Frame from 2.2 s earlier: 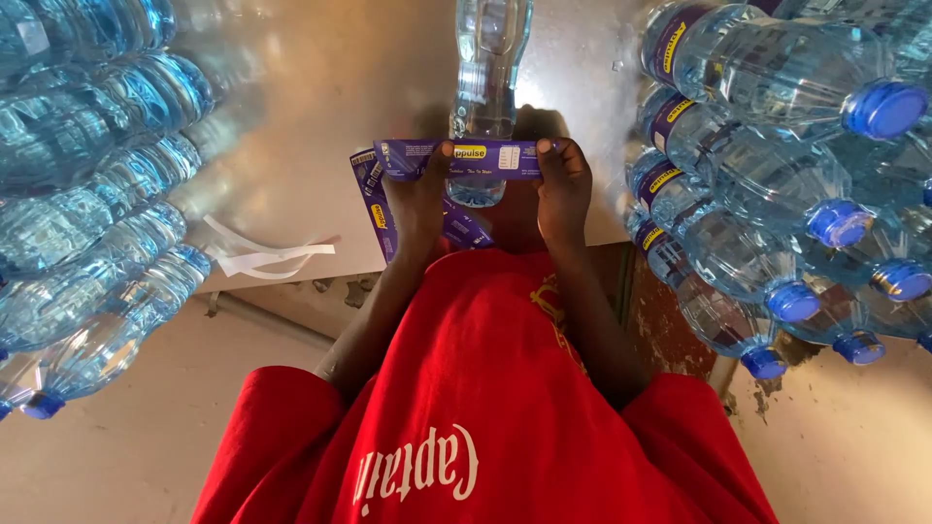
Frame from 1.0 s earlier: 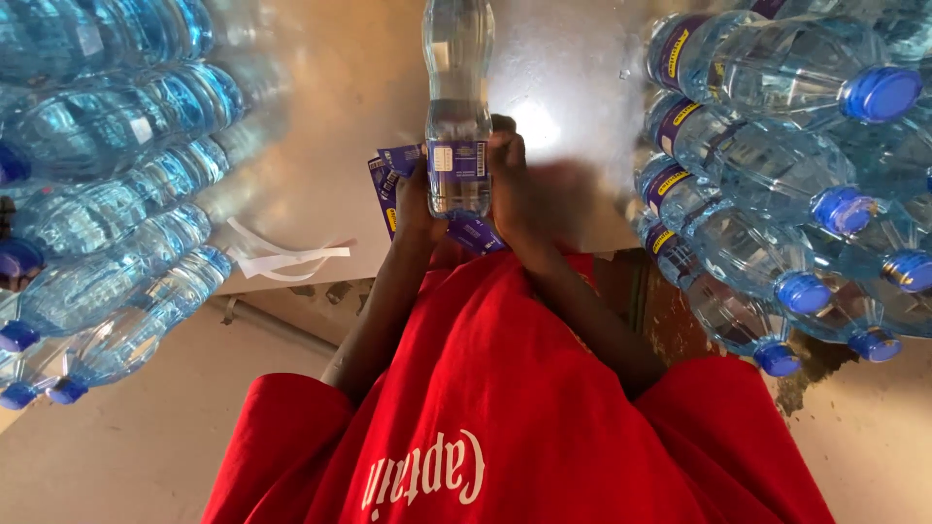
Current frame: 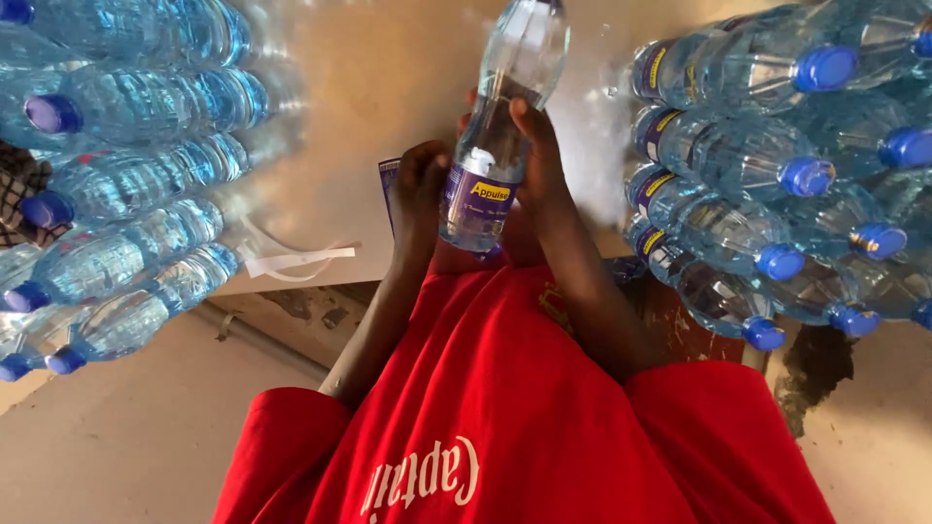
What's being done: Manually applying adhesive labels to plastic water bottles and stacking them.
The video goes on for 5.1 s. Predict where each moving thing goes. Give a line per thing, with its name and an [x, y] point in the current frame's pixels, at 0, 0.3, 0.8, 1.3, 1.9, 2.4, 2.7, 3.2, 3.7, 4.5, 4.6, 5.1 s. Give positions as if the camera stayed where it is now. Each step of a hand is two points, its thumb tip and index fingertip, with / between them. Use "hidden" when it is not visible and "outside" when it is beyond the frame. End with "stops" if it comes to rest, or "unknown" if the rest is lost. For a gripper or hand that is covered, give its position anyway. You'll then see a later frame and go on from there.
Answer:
clear water bottle with blue cap: [502, 124] [533, 128] [572, 208] outside outside outside stops
purple adhesive label: [482, 194] [499, 260] [467, 398] outside outside outside stops
purple adhesive label: hidden hidden hidden hidden [440, 222] [440, 222] [450, 196] [416, 307] [335, 381] [33, 465] [83, 435] [175, 441]
left hand: [443, 160]/[446, 150] [512, 247]/[483, 174] [499, 269]/[505, 173] [364, 124]/[379, 41] [301, 183]/[303, 170] [316, 214]/[317, 201] [323, 232]/[325, 219] [392, 219]/[416, 199] [378, 289]/[381, 277] [42, 381]/[1, 390] [120, 340]/[87, 348] [189, 332]/[198, 326]
right hand: [515, 106]/[486, 91] [511, 171]/[500, 105] [630, 169]/[640, 86] outside outside [471, 182]/[490, 168] [454, 188]/[469, 178] [443, 261]/[426, 252] [399, 271]/[401, 262] [307, 337]/[287, 320] [280, 330]/[274, 283] [275, 329]/[281, 313]

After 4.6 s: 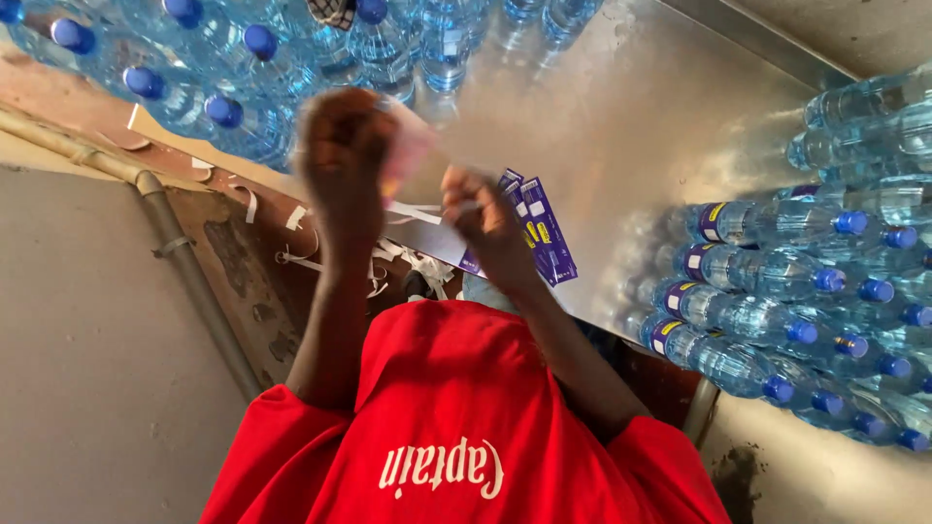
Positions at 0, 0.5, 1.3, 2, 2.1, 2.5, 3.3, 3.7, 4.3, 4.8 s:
clear water bottle with blue cap: hidden hidden hidden [643, 156] [622, 167] [628, 160] [628, 160] [628, 160] [608, 163] [587, 167]
purple adhesive label: [405, 143] [492, 185] outside [751, 167] [707, 144] [615, 174] [594, 192] [592, 193] [579, 199] [558, 205]
left hand: [379, 125]/[371, 107] [462, 148]/[457, 152] [802, 169]/[807, 129] [658, 167]/[637, 156] [632, 181]/[616, 162] [596, 185]/[591, 169] [587, 181]/[570, 176] [583, 181]/[572, 180] [567, 178]/[563, 183] [526, 209]/[536, 220]
right hand: [447, 216]/[447, 185] [519, 187]/[519, 183] [927, 403]/[883, 388] [755, 260]/[776, 251] [716, 228]/[738, 214] [637, 216]/[646, 200] [635, 222]/[626, 228] [631, 217]/[623, 222] [610, 198]/[598, 194] [599, 187]/[596, 178]

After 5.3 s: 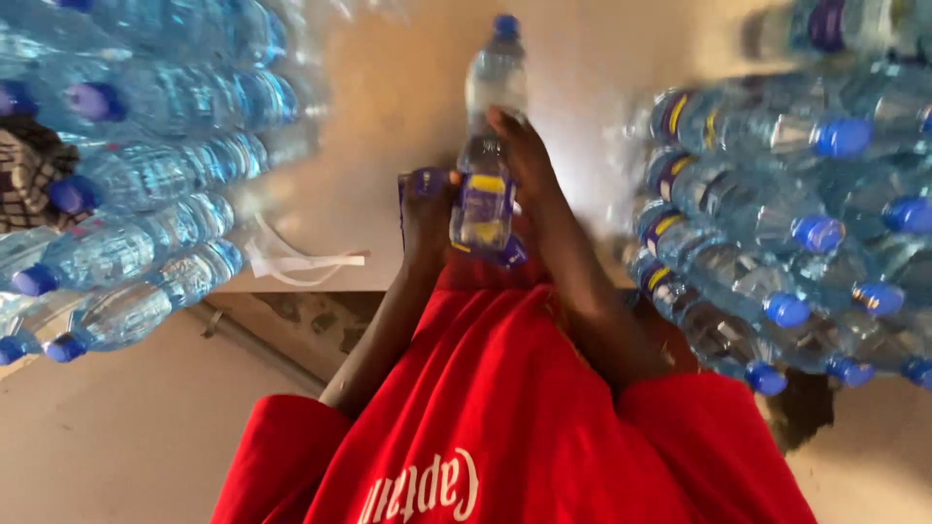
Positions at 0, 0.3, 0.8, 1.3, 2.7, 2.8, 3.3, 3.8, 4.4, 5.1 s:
clear water bottle with blue cap: [491, 138] [541, 136] [559, 174] [693, 90] [863, 25] stops
purple adhesive label: [485, 196] [508, 209] [508, 261] [563, 124] [762, 39] stops
purple adhesive label: hidden hidden hidden [469, 246] [430, 248] [427, 266] [255, 478] outside [59, 422] outside
left hand: [460, 164]/[448, 182] [467, 180]/[470, 156] [504, 291]/[544, 207] [501, 156]/[534, 51] [373, 223]/[374, 210] [377, 214]/[383, 200] [397, 247]/[404, 243] [373, 282]/[380, 273] [56, 353]/[51, 347] [358, 310]/[338, 280]
right hand: [497, 108]/[487, 103] [568, 125]/[526, 100] [587, 192]/[573, 122] outside [485, 197]/[491, 197] [488, 203]/[484, 204] [437, 245]/[440, 233] [387, 277]/[377, 257] [406, 261]/[392, 237] [352, 304]/[360, 275]

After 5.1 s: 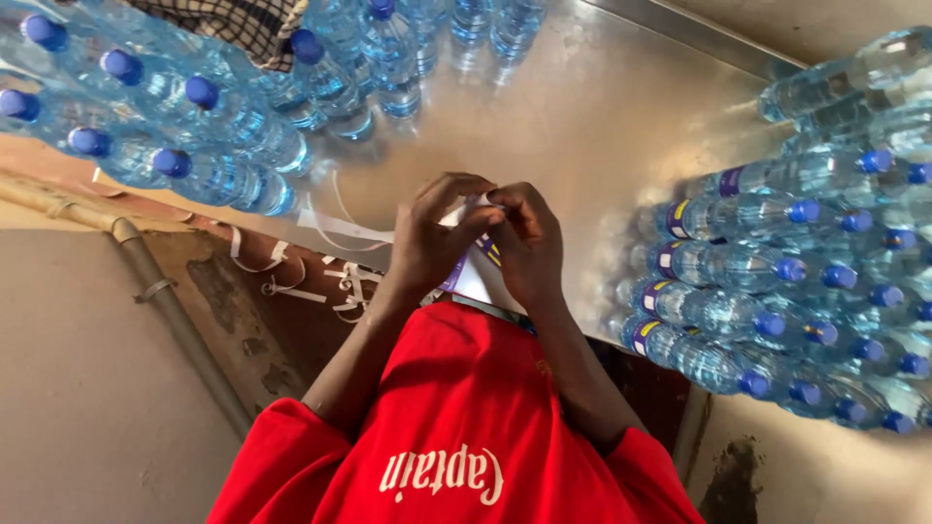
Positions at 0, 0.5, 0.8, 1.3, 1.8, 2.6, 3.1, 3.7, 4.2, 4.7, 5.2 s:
clear water bottle with blue cap: hidden hidden hidden hidden hidden [737, 121] [642, 102] [655, 103] [587, 155] stops
purple adhesive label: [473, 215] [536, 176] [529, 177] [724, 131] [711, 99] [579, 95] [610, 135] [794, 165] [620, 154] [590, 161] [594, 159]
left hand: [498, 213]/[489, 187] [506, 218]/[504, 200] [489, 194]/[489, 200] [360, 275]/[347, 272] [601, 208]/[589, 203] [535, 187]/[515, 177] [579, 215]/[564, 215] [647, 143]/[622, 100] [566, 218]/[550, 191] [543, 194]/[528, 188] [543, 191]/[528, 189]
right hand: [487, 212]/[490, 200] [498, 212]/[510, 206] [497, 213]/[507, 211] [713, 219]/[718, 216] [728, 246]/[723, 210] [784, 111]/[809, 100] [648, 158]/[666, 163] [749, 295]/[764, 291] [626, 224]/[624, 225] [585, 230]/[589, 228] [589, 220]/[596, 222]

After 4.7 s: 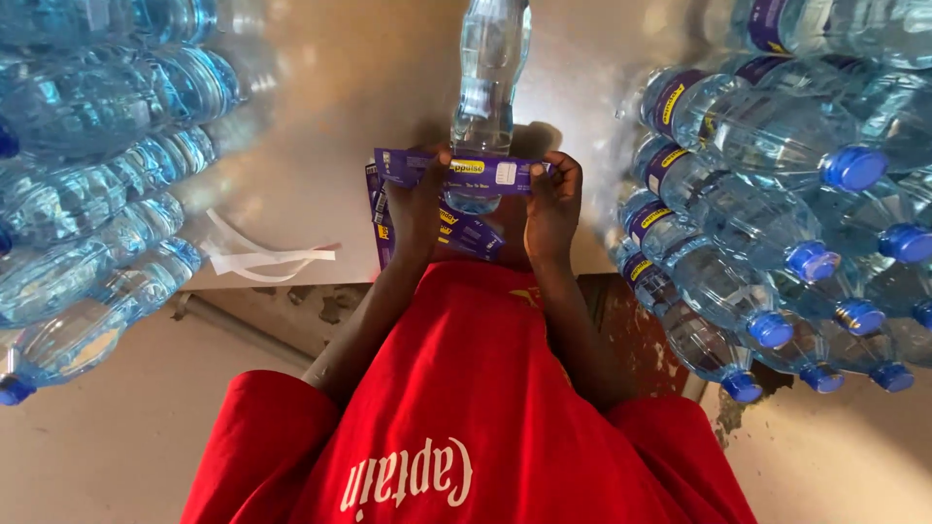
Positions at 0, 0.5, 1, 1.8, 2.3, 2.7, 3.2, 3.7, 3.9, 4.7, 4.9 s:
clear water bottle with blue cap: [488, 90] [488, 90] [487, 99] [441, 134] [442, 138] [496, 163] [541, 243] [778, 15] [799, 9] hidden hidden
purple adhesive label: [466, 172] [469, 168] [469, 164] [436, 183] [439, 190] [456, 236] hidden hidden hidden hidden hidden
purple adhesive label: hidden hidden hidden hidden hidden hidden hidden [489, 243] [483, 238] [462, 218] [450, 236]
left hand: [454, 164]/[436, 152] [456, 152]/[441, 145] [454, 145]/[446, 143] [409, 172]/[428, 169] [409, 172]/[398, 171] [483, 260]/[423, 180] [532, 276]/[542, 162] [721, 68]/outside [737, 64]/outside [399, 197]/[415, 167] [410, 238]/[414, 223]
right hand: [539, 166]/[547, 155] [537, 160]/[551, 151] [523, 154]/[538, 143] [459, 184]/[456, 160] [421, 100]/[457, 83] [453, 174]/[497, 105] [500, 257]/[581, 177] [504, 206]/[506, 181] [458, 195]/[475, 181] [453, 255]/[434, 229] [452, 284]/[435, 248]

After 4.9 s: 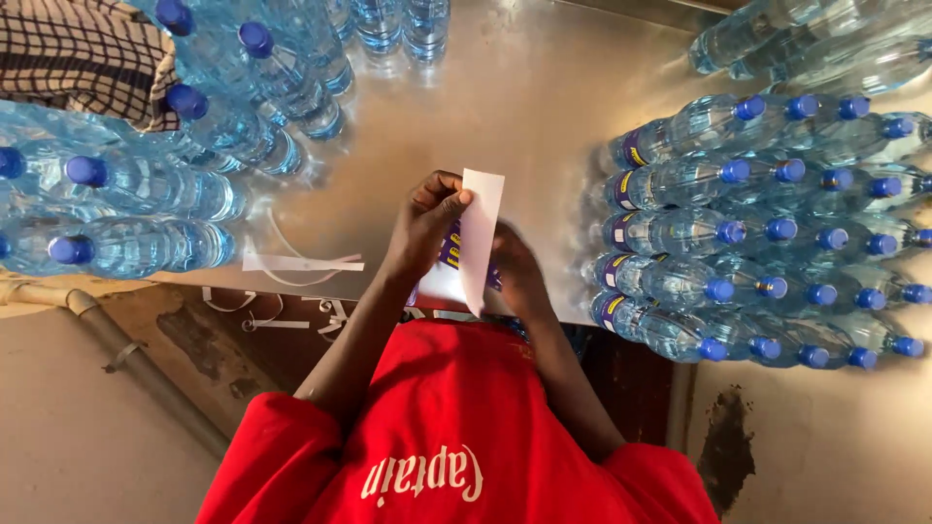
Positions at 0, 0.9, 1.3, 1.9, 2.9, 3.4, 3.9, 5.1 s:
clear water bottle with blue cap: hidden hidden hidden hidden [420, 15] [489, 149] [492, 148] [493, 161]
purple adhesive label: [479, 233] [395, 214] [282, 206] [398, 254] [604, 129] [552, 105] [458, 198] [462, 216]
left hand: [468, 198]/[468, 196] [322, 201]/[325, 201] [243, 208]/[219, 188] [381, 229]/[374, 219] [446, 5]/outside [506, 157]/[473, 142] [467, 162]/[460, 163] [459, 177]/[461, 182]
right hand: [487, 248]/[476, 223] [436, 231]/[451, 214] [379, 281]/[374, 264] [390, 245]/[391, 233] [625, 192]/[624, 190] [574, 159]/[603, 131] [510, 215]/[516, 195] [522, 198]/[513, 210]

